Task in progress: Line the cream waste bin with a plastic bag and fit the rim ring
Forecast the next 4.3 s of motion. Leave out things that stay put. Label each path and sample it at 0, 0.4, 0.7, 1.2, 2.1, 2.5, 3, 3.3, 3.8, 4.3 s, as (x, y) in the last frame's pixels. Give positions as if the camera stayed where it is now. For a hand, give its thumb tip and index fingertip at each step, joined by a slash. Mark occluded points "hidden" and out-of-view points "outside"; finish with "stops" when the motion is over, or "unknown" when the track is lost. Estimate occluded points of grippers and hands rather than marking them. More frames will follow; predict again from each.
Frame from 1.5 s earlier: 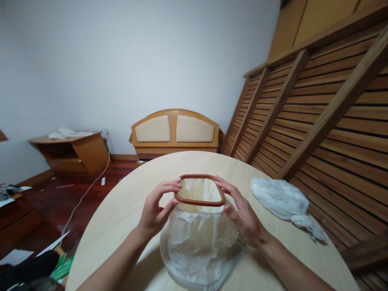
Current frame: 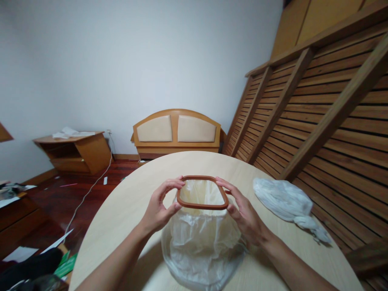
left hand: (181, 204)/(183, 188) (180, 206)/(183, 189) (180, 207)/(183, 190) (180, 210)/(182, 191) (181, 215)/(182, 195) (179, 213)/(184, 196) (181, 214)/(183, 196) (180, 199)/(183, 198) (183, 202)/(188, 182) (189, 218)/(188, 181)

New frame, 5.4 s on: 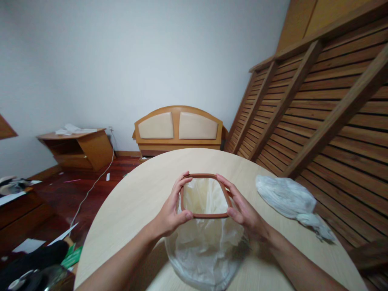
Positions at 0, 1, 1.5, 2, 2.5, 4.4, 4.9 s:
cream waste bin: (205, 228) (206, 227) (207, 220) (206, 210) (207, 202) (209, 193) (209, 193)
translucent white plastic liner bag: (206, 247) (206, 246) (207, 236) (207, 226) (209, 215) (208, 204) (209, 204)
brown rim ring: (206, 196) (207, 193) (209, 188) (206, 181) (207, 174) (210, 170) (210, 170)
left hand: (191, 217)/(193, 180) (189, 212)/(189, 176) (195, 207)/(190, 176) (199, 205)/(184, 177) (201, 207)/(187, 179) (207, 221)/(188, 186) (203, 208)/(189, 180)
right hand: (227, 209)/(217, 178) (229, 208)/(219, 177) (232, 203)/(221, 175) (224, 197)/(222, 174) (231, 190)/(233, 169) (214, 217)/(215, 185) (213, 202)/(233, 173)

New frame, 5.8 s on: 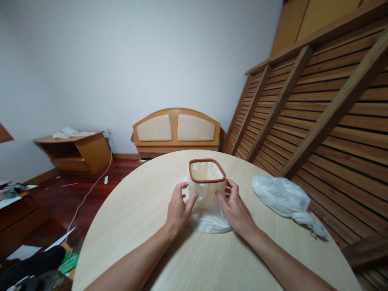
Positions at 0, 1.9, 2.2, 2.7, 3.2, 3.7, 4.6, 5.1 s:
right hand: (218, 191)/(224, 180) (215, 210)/(222, 188) (208, 217)/(208, 199) (216, 194)/(223, 179) (217, 193)/(224, 189) (217, 198)/(219, 203) (214, 199)/(221, 202) (217, 199)/(217, 203)

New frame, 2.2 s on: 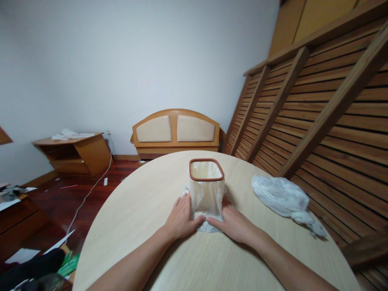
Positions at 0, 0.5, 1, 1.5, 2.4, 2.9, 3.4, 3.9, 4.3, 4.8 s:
left hand: (203, 217)/(196, 196) (196, 203)/(188, 183) (193, 200)/(189, 189) (193, 201)/(193, 204) (193, 199)/(191, 198) (194, 201)/(193, 203) (193, 205)/(192, 206) (197, 198)/(191, 196) (194, 200)/(192, 203) (193, 206)/(192, 206)
right hand: (208, 217)/(208, 200) (216, 194)/(223, 180) (217, 193)/(224, 189) (217, 199)/(219, 204) (213, 199)/(221, 202) (217, 199)/(217, 204) (216, 204)/(217, 207) (217, 193)/(224, 190) (219, 197)/(219, 200) (218, 200)/(217, 202)

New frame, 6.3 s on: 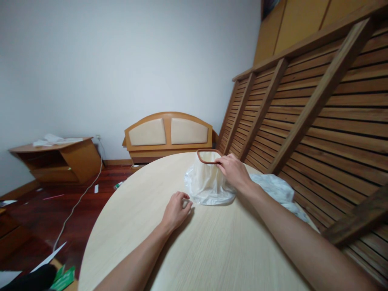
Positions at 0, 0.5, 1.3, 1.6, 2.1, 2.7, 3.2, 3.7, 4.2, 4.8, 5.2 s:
cream waste bin: (209, 174) (220, 164) (232, 164) (231, 164) (235, 164) (235, 164) (235, 164) (233, 166) (198, 186) (199, 194) (203, 198)
translucent white plastic liner bag: (209, 184) (220, 171) (230, 171) (230, 171) (233, 169) (233, 169) (233, 169) (230, 171) (194, 187) (195, 191) (197, 192)
brown rim ring: (210, 156) (223, 150) (238, 151) (237, 152) (239, 151) (239, 151) (239, 151) (240, 153) (206, 173) (215, 190) (220, 196)
left hand: (189, 203)/(189, 201) (191, 205)/(192, 204) (193, 207)/(194, 204) (193, 206)/(195, 204) (199, 212)/(198, 197) (199, 214)/(198, 199) (198, 212)/(198, 199) (196, 211)/(197, 200) (199, 206)/(181, 179) (192, 204)/(191, 181) (188, 203)/(198, 186)
right hand: (217, 165)/(214, 163) (229, 157)/(226, 155) (245, 157)/(242, 155) (240, 161)/(237, 155) (207, 213)/(207, 197) (209, 213)/(207, 197) (223, 181)/(221, 173) (239, 162)/(235, 159) (212, 189)/(205, 188) (211, 200)/(218, 174) (214, 197)/(221, 174)

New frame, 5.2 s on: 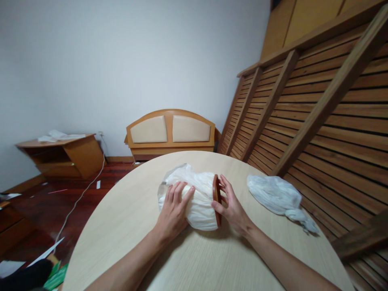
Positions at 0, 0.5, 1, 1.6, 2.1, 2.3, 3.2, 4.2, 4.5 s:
cream waste bin: (199, 201) (197, 196) (183, 186) (180, 185) (180, 184) (180, 184) (192, 193) (194, 176) (194, 171)
translucent white plastic liner bag: (192, 195) (190, 193) (184, 195) (183, 194) (182, 194) (181, 194) (195, 207) (196, 201) (191, 200)
brown rim ring: (217, 200) (222, 193) (223, 189) (226, 197) (228, 182) (232, 177) (242, 174) stops
left hand: (183, 205)/(194, 188) (182, 204)/(188, 183) (184, 199)/(163, 175) (185, 198)/(160, 176) (185, 198)/(160, 176) (185, 198)/(162, 175) (195, 210)/(178, 180) unknown
right hand: (211, 201)/(220, 175) (222, 193)/(224, 170) (216, 197)/(224, 177) (228, 212)/(216, 204) (223, 197)/(222, 192) (219, 192)/(226, 183) unknown

